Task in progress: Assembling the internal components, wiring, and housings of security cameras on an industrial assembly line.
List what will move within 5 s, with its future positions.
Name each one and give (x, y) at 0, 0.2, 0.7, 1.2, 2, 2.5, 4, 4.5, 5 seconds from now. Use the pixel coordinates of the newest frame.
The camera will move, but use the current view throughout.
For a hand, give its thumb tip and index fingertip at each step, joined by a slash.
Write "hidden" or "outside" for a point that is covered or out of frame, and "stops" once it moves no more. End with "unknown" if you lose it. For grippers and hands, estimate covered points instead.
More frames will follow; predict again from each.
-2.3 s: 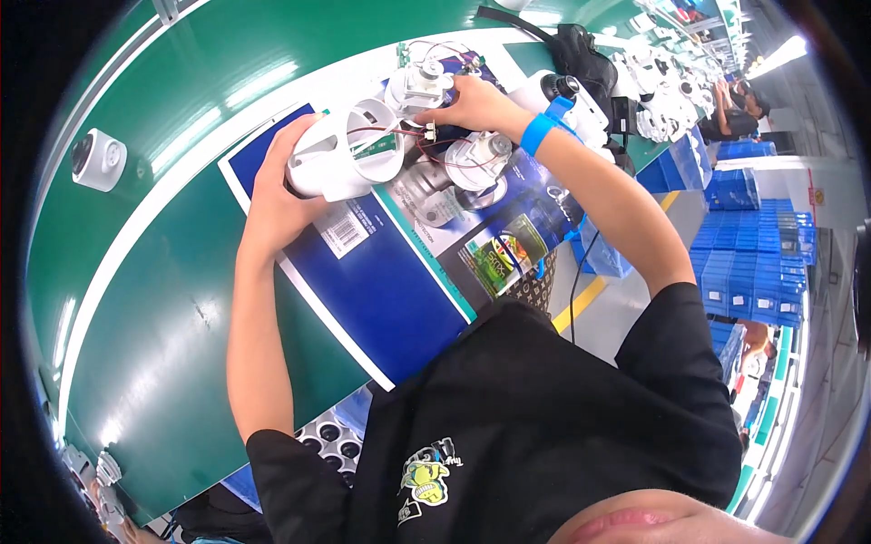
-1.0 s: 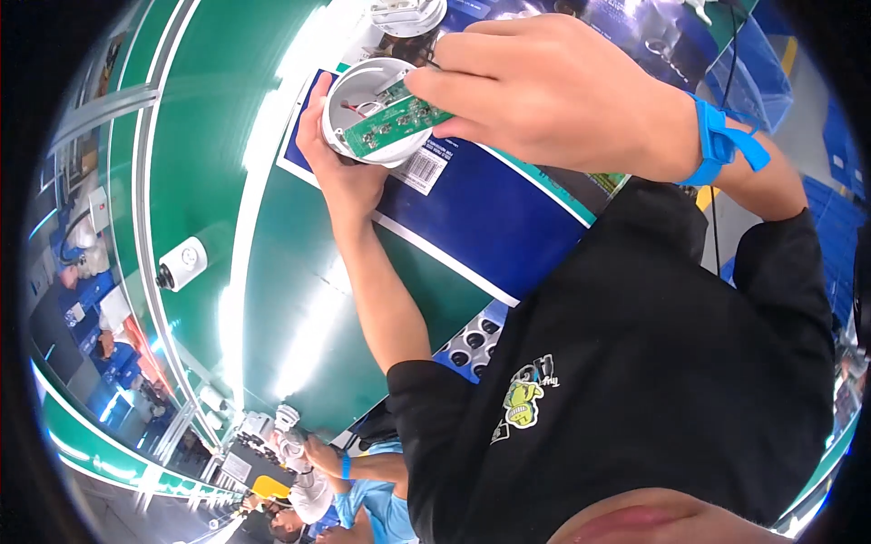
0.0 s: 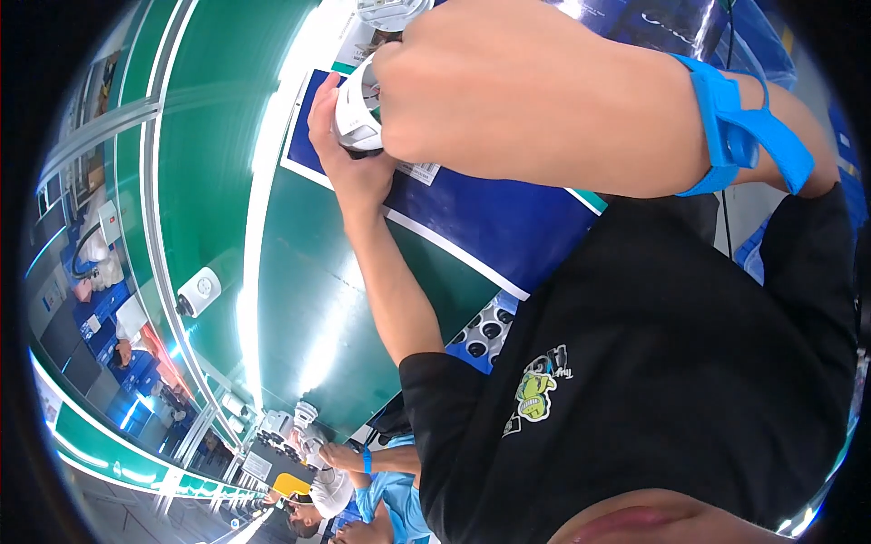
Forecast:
white cylindrical camera housing: (362, 106) (374, 104) (397, 97) (398, 94) (394, 95) (394, 113) (386, 96) (392, 105) (391, 111)
white plastic motor assembly: (469, 87) (469, 87) (469, 87) (469, 87) (469, 87) (450, 132) (432, 93) (405, 95) (396, 78)
green button circuit board: (375, 131) (372, 133) (412, 113) (401, 107) (376, 114) (362, 148) (362, 130) (369, 136) (377, 127)
left hand: (407, 132)/(335, 92) (414, 130)/(340, 90) (415, 127)/(344, 86) (416, 124)/(346, 82) (414, 125)/(347, 84) (417, 116)/(352, 83) (418, 121)/(341, 82) (414, 124)/(352, 80) (436, 134)/(365, 76)
right hand: (457, 125)/(440, 99) (447, 132)/(433, 104) (441, 89)/(424, 46) (416, 103)/(380, 43) (394, 100)/(369, 62) (386, 137)/(345, 71) (489, 125)/(456, 57) (511, 96)/(393, 42) (482, 79)/(391, 120)

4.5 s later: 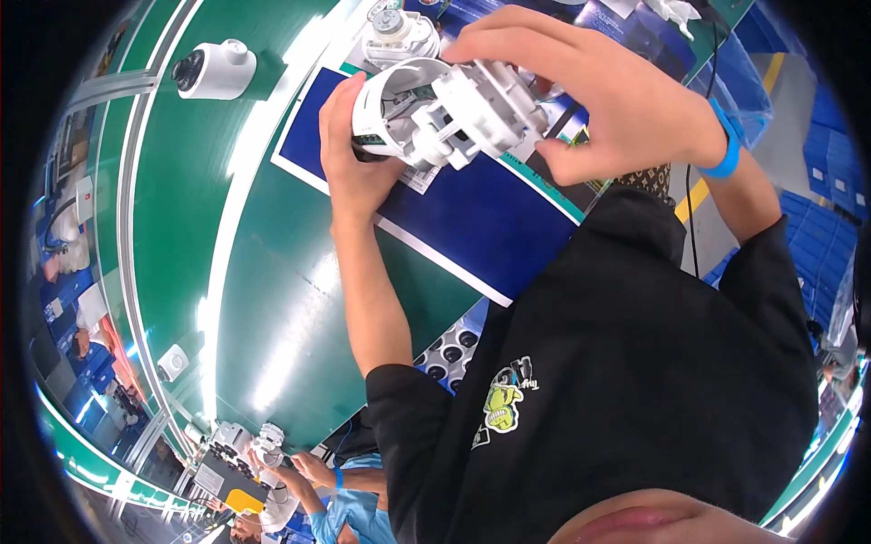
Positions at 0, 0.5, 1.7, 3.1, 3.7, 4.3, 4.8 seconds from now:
white cylindrical camera housing: (400, 112) (402, 118) (422, 120) (425, 139) (522, 155) (533, 83) (525, 96)
white plastic motor assembly: (474, 112) (463, 91) (482, 92) (439, 106) (633, 65) (706, 8) outside
green button circuit board: (370, 140) (383, 132) hidden hidden hidden hidden (580, 65)
left hand: (414, 135)/(368, 77) (440, 148)/(385, 75) (473, 139)/(400, 76) (511, 177)/(348, 14) (617, 303)/(460, 17) (610, 119)/outside (580, 119)/(567, 6)
right hand: (547, 129)/(463, 50) (514, 105)/(440, 131) (499, 149)/(467, 57) (456, 168)/(425, 78) (631, 171)/(499, 100) (616, 79)/(514, 56) (601, 75)/(519, 66)

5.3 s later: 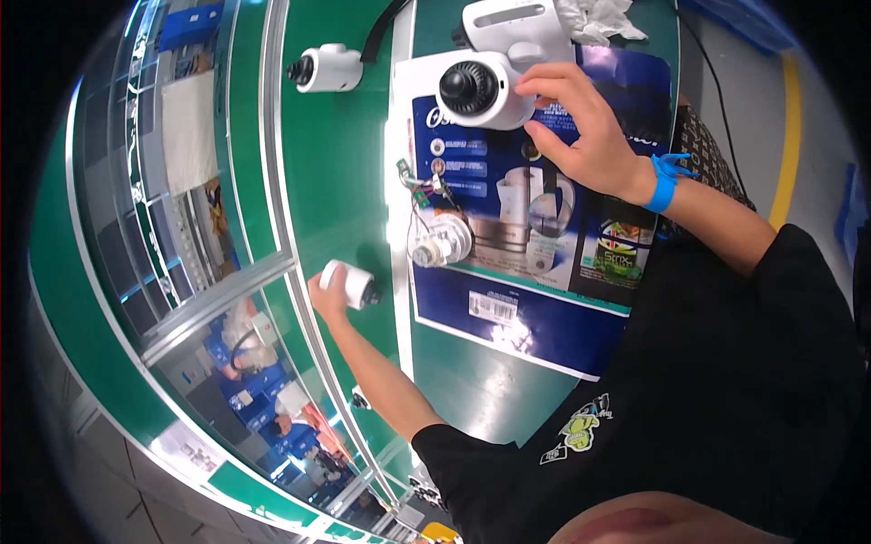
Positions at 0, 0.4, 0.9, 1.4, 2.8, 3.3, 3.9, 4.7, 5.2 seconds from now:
white cylindrical camera housing: (348, 284) (343, 266) (377, 366) stops
white cylindrical camera housing: (487, 91) (487, 91) (489, 79) (497, 70) (453, 279) (484, 278) (484, 265) (488, 269) (483, 264)
green button circuit board: (412, 184) (412, 184) (412, 184) (412, 184) (462, 196) (503, 282) (492, 241) (501, 300) (494, 297)
left hand: (338, 269)/(320, 276) (327, 239)/(317, 257) (335, 284)/(326, 287) (485, 256)/(434, 251) (514, 274)/(418, 257) (529, 250)/(442, 263) (531, 247)/(452, 249) (524, 249)/(457, 255) (523, 250)/(455, 248)
right hand: (533, 131)/(520, 99) (547, 118)/(532, 78) (502, 129)/(514, 49) (502, 114)/(506, 50) (506, 166)/(460, 163) (546, 255)/(503, 254) (530, 219)/(497, 206) (549, 270)/(516, 280) (538, 271)/(506, 279)

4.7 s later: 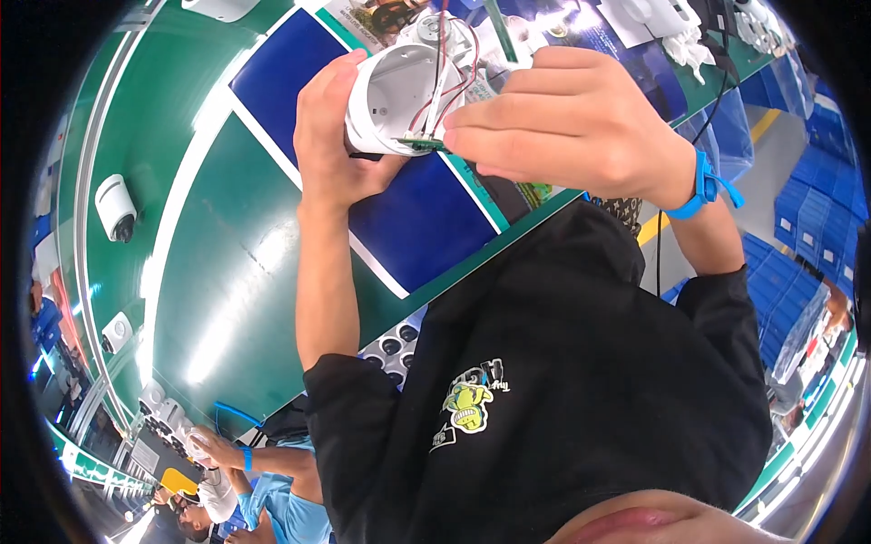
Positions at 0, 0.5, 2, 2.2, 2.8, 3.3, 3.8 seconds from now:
white cylindrical camera housing: (400, 102) (394, 94) (407, 82) (415, 77) (452, 61) (450, 49) (467, 40)
green button circuit board: (425, 143) (427, 130) (464, 108) (476, 108) (506, 93) (556, 72) (554, 44)
narrow green wired circuit board: (499, 30) (496, 31) (527, 23) (546, 29) (568, 19) (584, 10) hidden
left hand: (417, 125)/(361, 63) (414, 125)/(362, 55) (411, 125)/(375, 31) (420, 117)/(392, 22) (436, 91)/(439, 13) (452, 86)/outside (466, 80)/outside
right hand: (496, 152)/(465, 130) (496, 140)/(463, 117) (513, 122)/(512, 98) (533, 124)/(527, 104) (555, 115)/(560, 104) (589, 111)/(565, 57) (592, 68)/(574, 15)

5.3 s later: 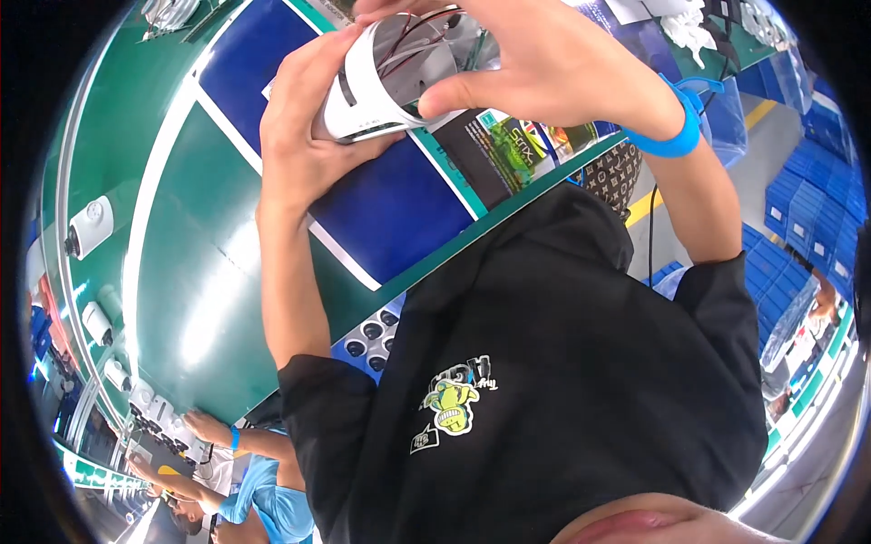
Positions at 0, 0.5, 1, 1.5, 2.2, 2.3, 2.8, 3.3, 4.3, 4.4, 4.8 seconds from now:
white cylindrical camera housing: (388, 80) (370, 87) (361, 116) (354, 130) (377, 104) (387, 91) (424, 38) (480, 9) outside outside outside
green button circuit board: (406, 114) (361, 137) (359, 150) (380, 157) (456, 85) (452, 82) hidden hidden hidden hidden hidden
narrow green wired circuit board: hidden hidden hidden hidden hidden hidden hidden (554, 18) outside outside outside
left hand: (391, 125)/(362, 34) (377, 130)/(345, 41) (382, 178)/(297, 82) (384, 182)/(328, 56) (423, 127)/(382, 11) (432, 120)/(398, 2) (447, 82)/outside (460, 51)/outside (523, 10)/outside (527, 7)/outside unknown
right hand: (434, 103)/outside (400, 102)/outside (406, 125)/(351, 22) (475, 133)/(461, 17) (580, 117)/(594, 36) (579, 117)/(593, 35) (566, 41)/outside (560, 36)/outside outside outside outside

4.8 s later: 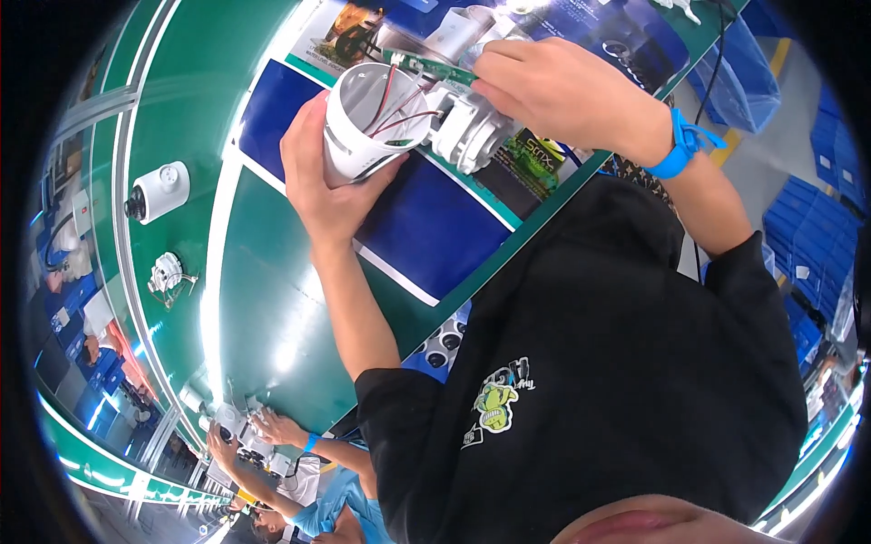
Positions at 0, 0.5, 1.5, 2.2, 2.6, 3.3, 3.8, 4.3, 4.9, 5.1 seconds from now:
white cylindrical camera housing: (376, 123) (389, 97) (378, 81) (405, 69) (413, 67) (418, 30) (411, 14) (389, 9) (369, 16) (379, 22)
white plastic motor assembly: (468, 117) (485, 100) (472, 103) (498, 82) (508, 92) (507, 81) (495, 62) (482, 20) outside (436, 0)
narrow green wired circuit board: (429, 67) (438, 45) (423, 24) (448, 12) (416, 25) (414, 5) outside outside outside hidden
right hand: (484, 93)/(496, 77) (499, 52)/(506, 39) (490, 18)/(494, 10) (484, 16)/(501, 6) (412, 33)/(409, 25) (450, 23)/outside (421, 29)/outside (460, 74)/outside (459, 17)/outside (460, 28)/outside

